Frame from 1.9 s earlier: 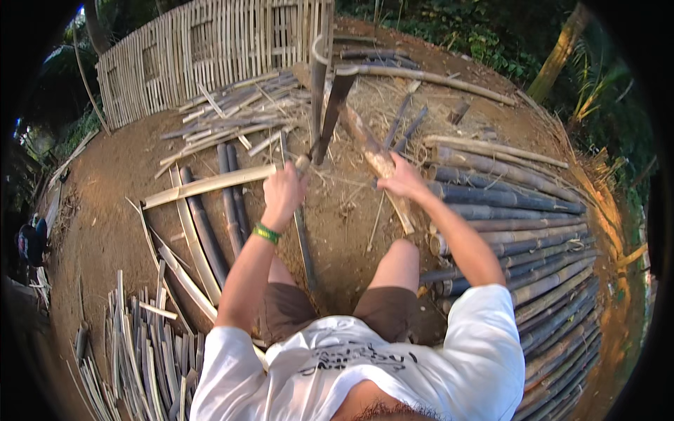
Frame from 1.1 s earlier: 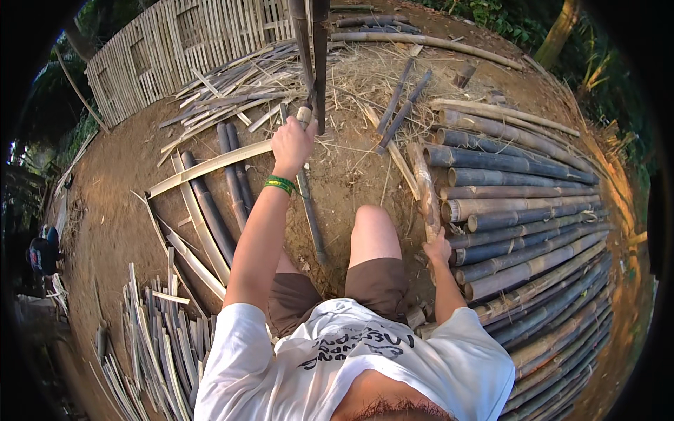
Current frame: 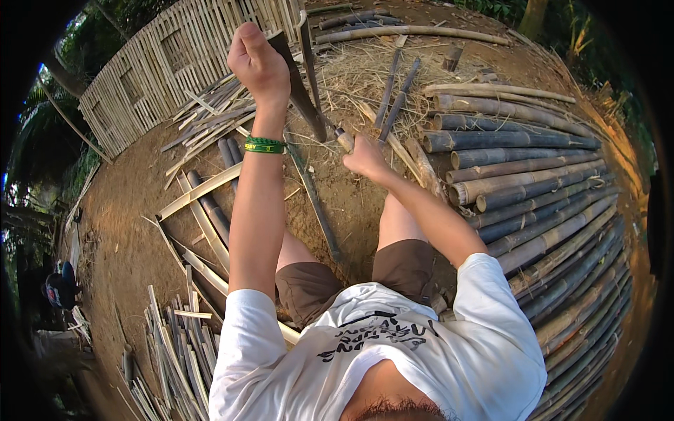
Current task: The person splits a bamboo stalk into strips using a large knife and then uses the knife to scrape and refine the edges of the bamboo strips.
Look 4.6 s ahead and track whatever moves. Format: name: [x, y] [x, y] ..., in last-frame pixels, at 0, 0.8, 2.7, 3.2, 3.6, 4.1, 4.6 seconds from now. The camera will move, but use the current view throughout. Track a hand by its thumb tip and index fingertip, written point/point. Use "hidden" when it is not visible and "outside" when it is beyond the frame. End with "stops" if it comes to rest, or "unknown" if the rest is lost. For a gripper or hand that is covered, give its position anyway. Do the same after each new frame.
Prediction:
large knife with wooden handle: [337, 132] [326, 130] [325, 148] [315, 137] [317, 137] [316, 139] [313, 148]
thick wooden club: [424, 172] [424, 172] [424, 172] [424, 172] [434, 187] [431, 105] [368, 111]
dark split bamboo stalk: [298, 89] [276, 77] hidden [290, 86] [301, 92] [309, 104] [297, 104]
left hand: [246, 29]/[261, 52] [201, 24]/[234, 34] unknown
right hand: [345, 160]/[353, 152] [332, 149]/[338, 146] [303, 184]/[313, 180] [317, 199]/[324, 173] [438, 236]/[457, 224] [435, 167]/[456, 126] [389, 170]/[405, 128]

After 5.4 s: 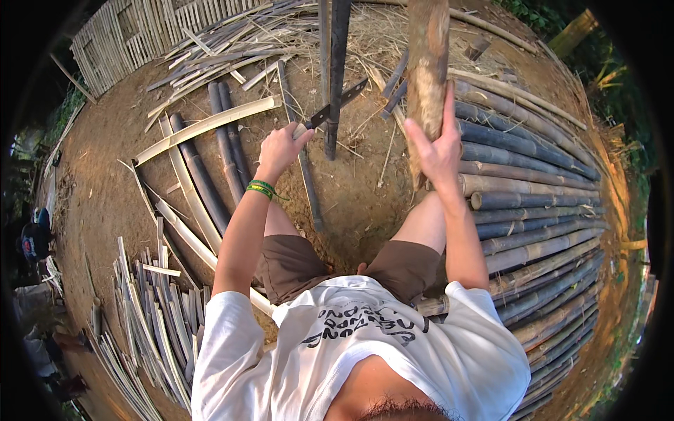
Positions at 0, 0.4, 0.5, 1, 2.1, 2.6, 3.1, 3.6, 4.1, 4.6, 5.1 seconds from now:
large knife with wooden handle: [324, 114] [329, 110] [330, 112] [327, 126] [346, 142] [351, 142] [357, 187] [360, 188] [411, 138] [420, 90] [484, 42]
thick wooden club: [427, 79] [417, 84] [445, 89] [468, 170] stops
dark split bamboo stalk: [326, 68] [331, 53] [338, 51] [330, 45] [314, 74] [282, 55] [308, 65] [287, 57] [236, 86] [287, 34] outside
thin pale bamboo strip: hidden hidden hidden hidden [345, 67] [471, 98] [441, 99] [476, 47] stops
left hand: [315, 131]/[298, 132] [325, 127]/[310, 128] [330, 127]/[315, 129] [330, 127]/[321, 140] outside/[288, 11] [224, 2]/[246, 26] outside/[263, 17] outside/[245, 21] [162, 63]/[194, 53] [249, 5]/[267, 29] outside
right hand: [404, 128]/[437, 90] [419, 138]/[441, 110] [451, 150]/[471, 123] [371, 146]/[369, 143] [350, 170]/[353, 150] [352, 181]/[360, 167] [358, 213]/[367, 202] [357, 215]/[365, 209] [401, 136]/[401, 138] [409, 123]/[414, 122] [451, 131]/[452, 116]

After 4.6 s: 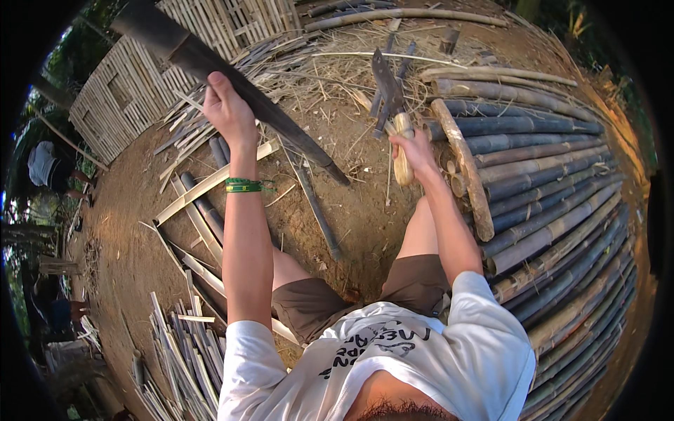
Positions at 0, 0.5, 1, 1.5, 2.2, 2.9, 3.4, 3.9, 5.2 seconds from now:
large knife with wooden handle: [393, 103] [407, 40] [354, 91] [338, 105] [324, 122] [322, 117] [337, 116] [336, 120] [345, 116]
dark split bamboo stalk: [247, 93] [233, 27] [308, 87] [310, 94] [316, 92] [312, 93] [296, 101] [297, 106] [312, 108]
left hand: [206, 78]/[231, 93] [223, 23]/[241, 27] [320, 93]/[312, 86] [326, 96]/[317, 93] [305, 92]/[298, 82] [305, 93]/[294, 89] [307, 103]/[297, 96] [301, 110]/[298, 96] [302, 107]/[302, 96]
right hand: [392, 138]/[396, 135] [401, 141]/[404, 125] [380, 221]/[385, 178] [370, 235]/[378, 193] [359, 234]/[377, 190] [356, 243]/[373, 197] [368, 256]/[379, 209] [365, 254]/[378, 211] [370, 250]/[378, 213]

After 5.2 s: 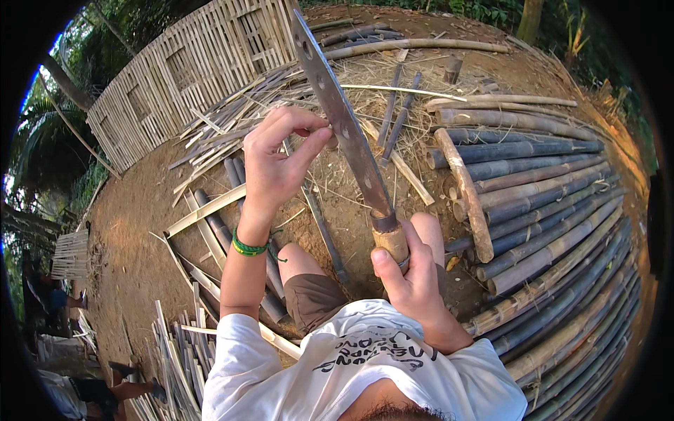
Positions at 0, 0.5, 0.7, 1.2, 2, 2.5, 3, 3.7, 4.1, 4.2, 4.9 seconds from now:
large knife with wooden handle: [353, 142] [327, 151] [335, 152] [333, 160] [348, 153] [327, 157] [282, 76] [267, 56] [273, 56] [276, 53] [294, 53]
thick wooden club: [469, 193] [469, 193] [469, 193] [469, 193] [469, 193] [469, 193] [469, 193] [459, 186] [501, 51] [567, 43] [607, 114]
dark split bamboo stalk: [326, 135] [328, 126] [327, 129] [313, 135] [316, 138] [294, 134] [333, 94] [318, 80] stops
left hand: [318, 133]/[318, 124] [317, 139]/[313, 126] [320, 137]/[315, 126] [234, 63]/[232, 25] unknown
right hand: [371, 254]/[379, 225] [353, 247]/[373, 212] [360, 251]/[373, 217] [360, 260]/[372, 227] [375, 249]/[388, 216] [349, 223]/[362, 199] [302, 141]/[260, 131] [459, 232]/[474, 222] [488, 153]/[511, 130] [523, 99]/[552, 76] [528, 128]/[557, 88]

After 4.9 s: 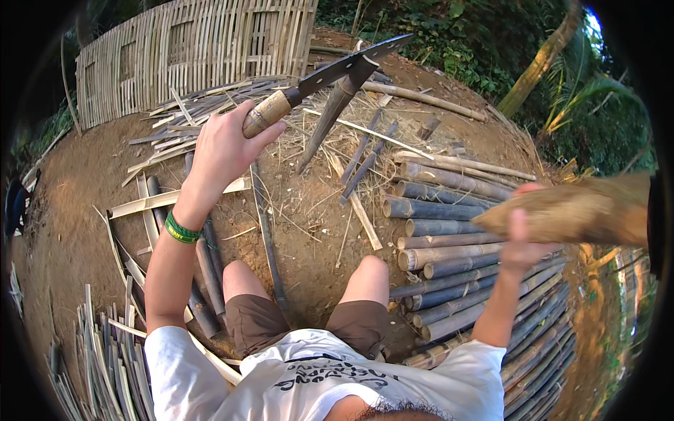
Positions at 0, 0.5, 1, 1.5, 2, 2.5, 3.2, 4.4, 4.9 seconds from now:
large knife with wooden handle: [321, 79] [326, 102] [306, 126] [290, 140] [325, 131] [314, 139] [301, 156] [343, 160] [337, 153]
thick wooden club: [574, 214] [564, 192] [455, 140] [362, 184] [399, 137] [402, 186] [423, 177] [447, 165] [478, 167]
dark split bamboo stalk: [332, 111] [340, 118] [334, 119] [324, 113] [358, 110] [350, 100] [324, 122] [382, 132] [368, 122]
left hand: [282, 127]/[256, 119] [293, 140]/[264, 134] [282, 157]/[259, 143] [275, 162]/[252, 154] [304, 160]/[281, 160] [301, 163]/[281, 165] [280, 175]/[261, 163] [331, 182]/[314, 173] [314, 179]/[298, 169]
right hand: [505, 210]/[537, 184] [512, 204]/[536, 177] [429, 221]/[446, 192] [358, 233]/[370, 212] [366, 205]/[391, 183] [392, 238]/[396, 224] [402, 250]/[410, 230] [416, 207]/[428, 196] [434, 203]/[446, 190]

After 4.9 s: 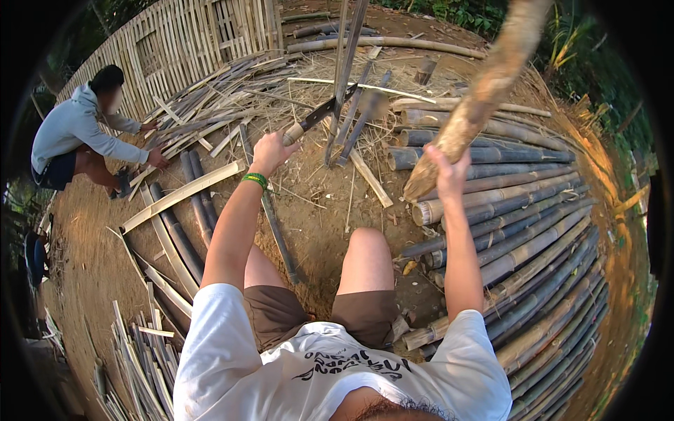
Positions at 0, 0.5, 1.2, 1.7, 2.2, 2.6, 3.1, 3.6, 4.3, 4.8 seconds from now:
large knife with wooden handle: [319, 114] [314, 128] [321, 130] [313, 164] [337, 187] [326, 206] [338, 204] [349, 202] [332, 217] [384, 212]
thick wooden club: [479, 100] [450, 98] [442, 166] [434, 195] stops
dark split bamboo stalk: [345, 74] [341, 80] [330, 82] [297, 81] [315, 107] [285, 138] [296, 145] [252, 123] [213, 133] [349, 93]
flat pale bamboo strip: hidden hidden hidden hidden [332, 89] [301, 108] [322, 136] [350, 138] [373, 148] [373, 148]
left hand: [300, 146]/[282, 140] [299, 156]/[283, 149] [319, 158]/[300, 162] [300, 167]/[308, 182] [259, 52]/[277, 45] [247, 47]/[260, 72] [256, 47]/[279, 68] [198, 71]/[222, 90] [178, 122]/[206, 127] [340, 38]/[303, 24]
right hand: [430, 148]/[444, 131] [423, 140]/[437, 124] [435, 222]/[459, 211] [310, 168]/[306, 177] [336, 207]/[353, 197] [320, 216]/[338, 211] [336, 226]/[348, 232] [349, 221]/[355, 229] [321, 246]/[327, 254] [364, 246]/[365, 250]

